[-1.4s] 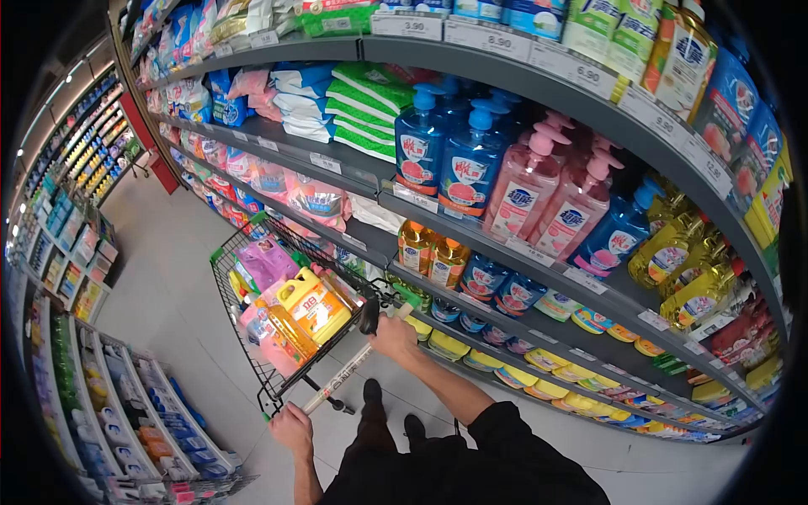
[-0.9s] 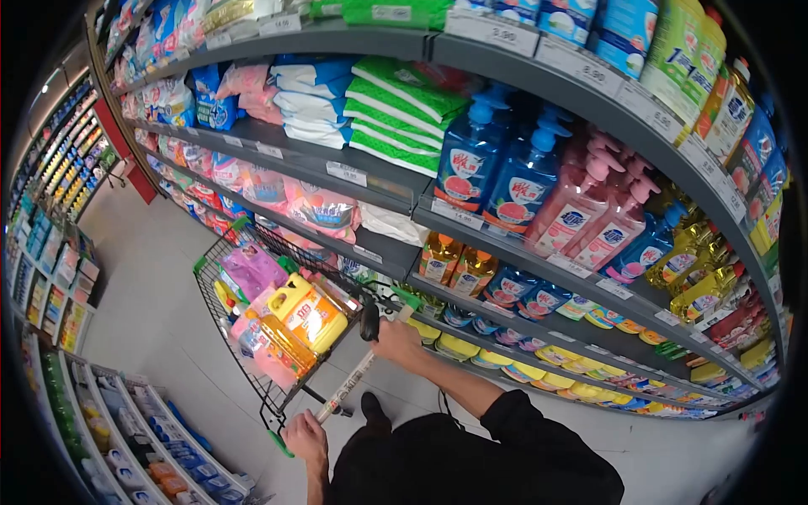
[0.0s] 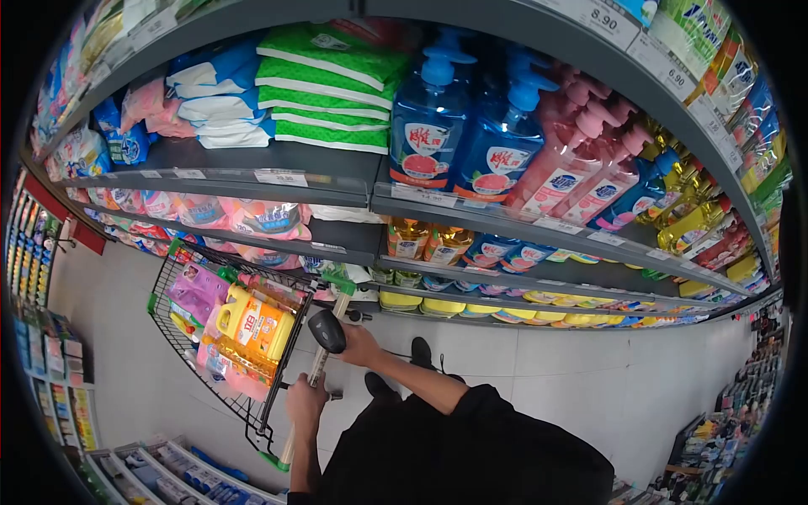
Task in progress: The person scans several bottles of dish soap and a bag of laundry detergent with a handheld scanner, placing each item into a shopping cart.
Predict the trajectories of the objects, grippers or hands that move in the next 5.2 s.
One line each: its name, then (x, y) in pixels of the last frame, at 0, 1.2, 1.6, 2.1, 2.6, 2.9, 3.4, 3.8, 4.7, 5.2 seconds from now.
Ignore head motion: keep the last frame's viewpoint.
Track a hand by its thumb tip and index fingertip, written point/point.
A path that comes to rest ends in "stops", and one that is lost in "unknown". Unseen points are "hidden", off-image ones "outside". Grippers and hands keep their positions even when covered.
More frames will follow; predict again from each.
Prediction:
black handheld barcode scanner: (327, 331) (485, 346) (480, 347) (474, 349) (469, 350) (476, 357) (478, 348) (459, 309) (409, 299) (419, 305)
small blue dish soap bottle: outside outside outside outside outside outside (385, 270) (385, 317) (377, 314) (387, 319)
left hand: (322, 377)/(306, 383) (321, 283)/(312, 256) unknown
right hand: (333, 348)/(327, 319) (478, 360)/(482, 357) (474, 379)/(477, 381) (477, 369)/(479, 367) (465, 360)/(468, 363) (473, 369)/(476, 372) (471, 356)/(472, 359) (453, 326)/(456, 319) (402, 321)/(398, 313) (411, 329)/(405, 316)

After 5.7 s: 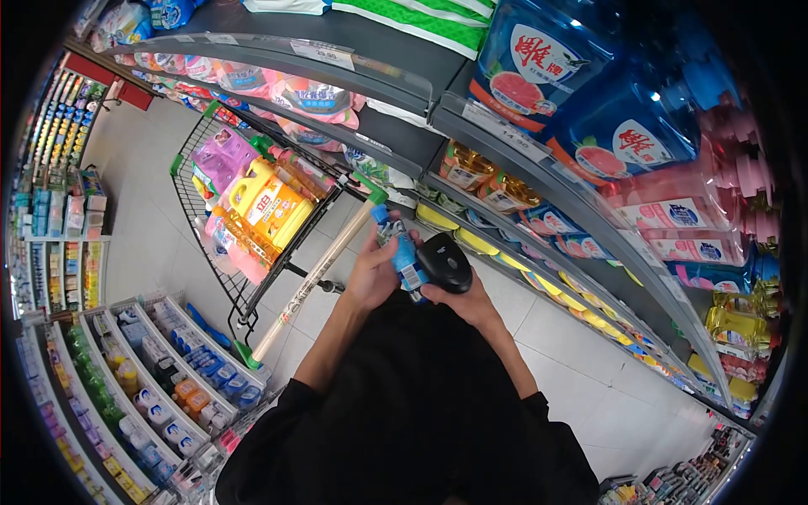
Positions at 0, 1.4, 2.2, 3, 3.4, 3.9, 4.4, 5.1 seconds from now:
black wire shopping cart: (259, 212) (259, 212) (259, 212) (259, 212) (259, 212) (242, 218) (253, 220) (224, 227)
black handheld barcode scanner: (444, 263) (434, 320) (423, 321) (319, 307) (312, 314) (330, 356) (343, 367) (288, 300)
small blue dish soap bottle: (403, 255) (411, 282) (367, 285) (251, 268) (250, 265) stops
left hand: (395, 235)/(398, 213) (436, 263)/(428, 245) (385, 266)/(378, 245) (240, 249)/(233, 247) (240, 251)/(233, 249) (233, 301)/(222, 294) (245, 304)/(239, 294) (253, 305)/(249, 297)
right hand: (421, 289)/(428, 271) (452, 336)/(440, 316) (430, 338)/(428, 322) (316, 324)/(323, 310) (306, 332)/(317, 318) (322, 370)/(333, 362) (331, 382)/(342, 373) (281, 312)/(290, 304)

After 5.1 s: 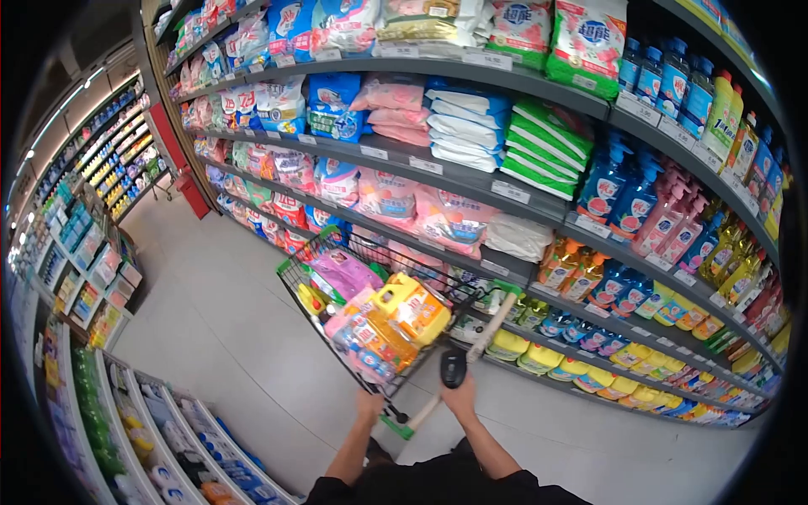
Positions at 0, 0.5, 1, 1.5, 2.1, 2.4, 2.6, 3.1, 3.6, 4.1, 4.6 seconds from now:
black wire shopping cart: (376, 316) (365, 318) (364, 316) (366, 313) (362, 308) (359, 306) (359, 305) (347, 306) (316, 303) (292, 300) (280, 293)
black handheld barcode scanner: (453, 367) (460, 367) (464, 366) (469, 369) (474, 375) (476, 379) (474, 377) (465, 381) (420, 379) (378, 360) (362, 337)
left hand: (384, 395)/(374, 390) (337, 427)/(335, 426) (289, 468)/(293, 471) (278, 349)/(271, 337) (292, 307)/(296, 307) (292, 301)/(296, 303) (293, 301)/(300, 300) (282, 314)/(288, 314) (257, 315)/(263, 316) (238, 314)/(243, 315) (230, 308)/(236, 310)
right hand: (444, 380)/(453, 372) (442, 376)/(461, 368) (447, 372)/(462, 369) (451, 368)/(462, 372) (454, 370)/(468, 372) (457, 373)/(465, 375) (458, 372)/(461, 376) (451, 376)/(452, 386) (406, 372)/(410, 384) (364, 352)/(369, 365) (348, 335)/(364, 346)

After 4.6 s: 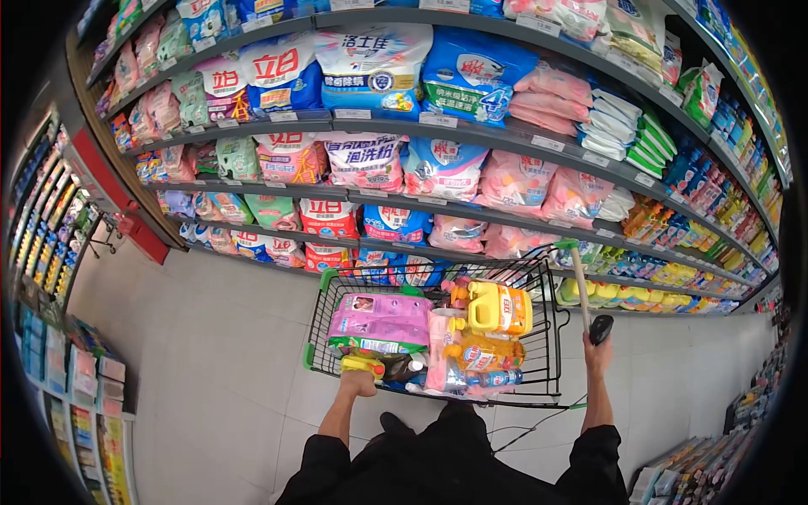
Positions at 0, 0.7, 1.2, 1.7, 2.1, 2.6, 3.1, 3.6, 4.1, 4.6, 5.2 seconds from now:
black wire shopping cart: (433, 335) (421, 335) (416, 335) (416, 332) (418, 321) (423, 300) (429, 290) (420, 290) (411, 287) (409, 285) (407, 280)
black handheld barcode scanner: (601, 328) (589, 320) (586, 329) (586, 330) (585, 326) (582, 316) (581, 313) (581, 311) (579, 314) (578, 318) (567, 315)
left hand: (368, 388)/(369, 386) (362, 386)/(360, 380) (357, 384)/(357, 379) (356, 379)/(356, 374) (354, 367)/(355, 363) (355, 350)/(355, 348) (352, 338)/(352, 337) (351, 332)/(351, 329) (346, 323)/(348, 321) (344, 318)/(347, 317) (343, 313)/(346, 313)
right hand: (586, 334)/(601, 335) (577, 325)/(590, 326) (583, 342)/(591, 334) (583, 343)/(592, 333) (580, 334)/(590, 328) (576, 321)/(587, 320) (568, 315)/(580, 319) (567, 314)/(571, 315) (565, 314)/(571, 315) (564, 317)/(573, 322) (558, 316)/(568, 322)

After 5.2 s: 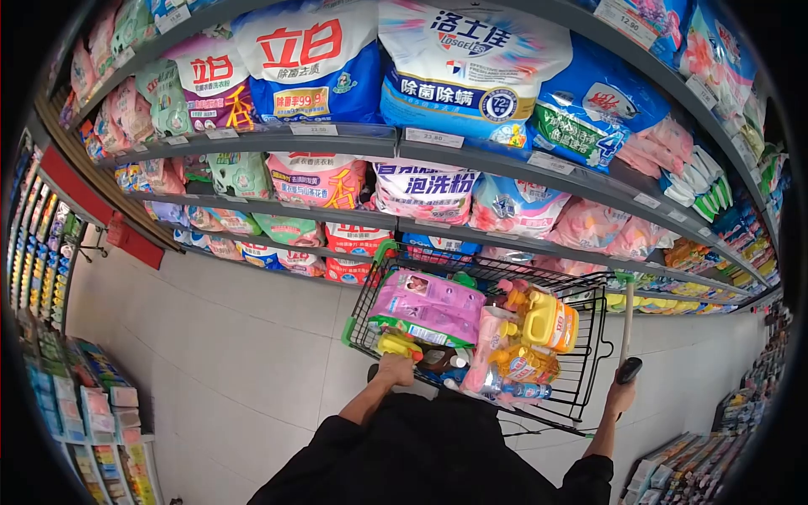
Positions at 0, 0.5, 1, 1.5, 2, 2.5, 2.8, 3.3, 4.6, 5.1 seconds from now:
black wire shopping cart: (477, 335) (474, 333) (479, 331) (479, 331) (483, 331) (480, 328) (480, 331) (482, 328) (491, 328) (496, 330)
left hand: (406, 375)/(405, 370) (400, 375)/(405, 362) (403, 376)/(404, 366) (437, 240)/(441, 220) (403, 4)/outside (406, 6)/outside (408, 12)/(387, 3) (397, 57)/(375, 38) (438, 22)/outside (488, 35)/(482, 21)
right hand: (620, 371)/(627, 375) (613, 390)/(617, 385) (613, 387)/(619, 385) (621, 374)/(623, 381) (623, 373)/(629, 378) stops

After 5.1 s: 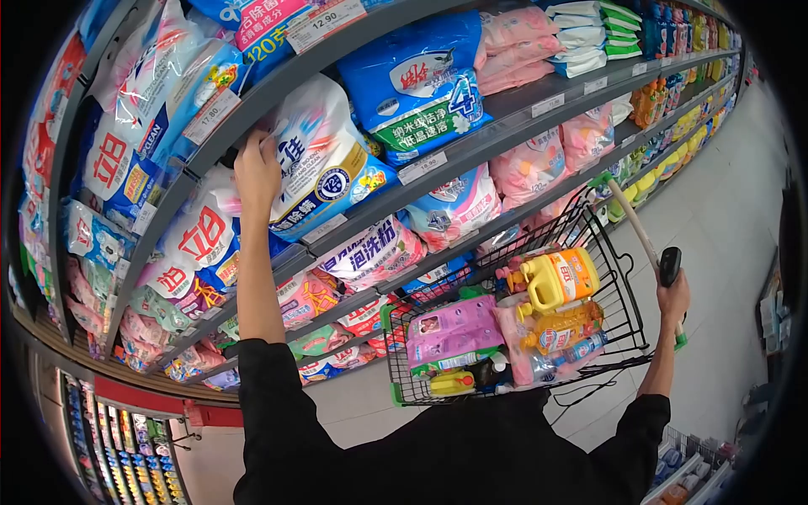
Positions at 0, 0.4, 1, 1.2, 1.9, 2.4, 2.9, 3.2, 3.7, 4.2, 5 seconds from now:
black wire shopping cart: (508, 322) (513, 319) (515, 319) (516, 320) (514, 319) (525, 316) (546, 318) (532, 321) (517, 322) (517, 327) (509, 330)
black handheld barcode scanner: (669, 265) (669, 265) (668, 266) (668, 267) (668, 265) (669, 265) (669, 266) (669, 264) (668, 266) (656, 282) (495, 342)
white and blue laundry detergent bag: (316, 162) (322, 161) (310, 181) (301, 188) (276, 216) (285, 297) (453, 328) (464, 322) (419, 356) (420, 350) (410, 354)
left hand: (275, 142)/(267, 133) (283, 165)/(271, 164) (219, 201)/(216, 195) (202, 188)/(202, 183) (146, 207)/(150, 217) (174, 194)/(173, 205) (419, 320)/(413, 303) (436, 323)/(435, 322) (362, 381)/(360, 382) (413, 365)/(398, 354) (445, 363)/(443, 340)
right hand: (660, 270)/(675, 276) (663, 270)/(676, 278) (662, 269)/(675, 276) (663, 270)/(675, 276) (661, 268)/(674, 275) (660, 267)/(673, 275) (659, 269)/(672, 276) (657, 268)/(672, 274) (656, 268)/(671, 268) (659, 293)/(665, 289) (516, 344)/(509, 337)

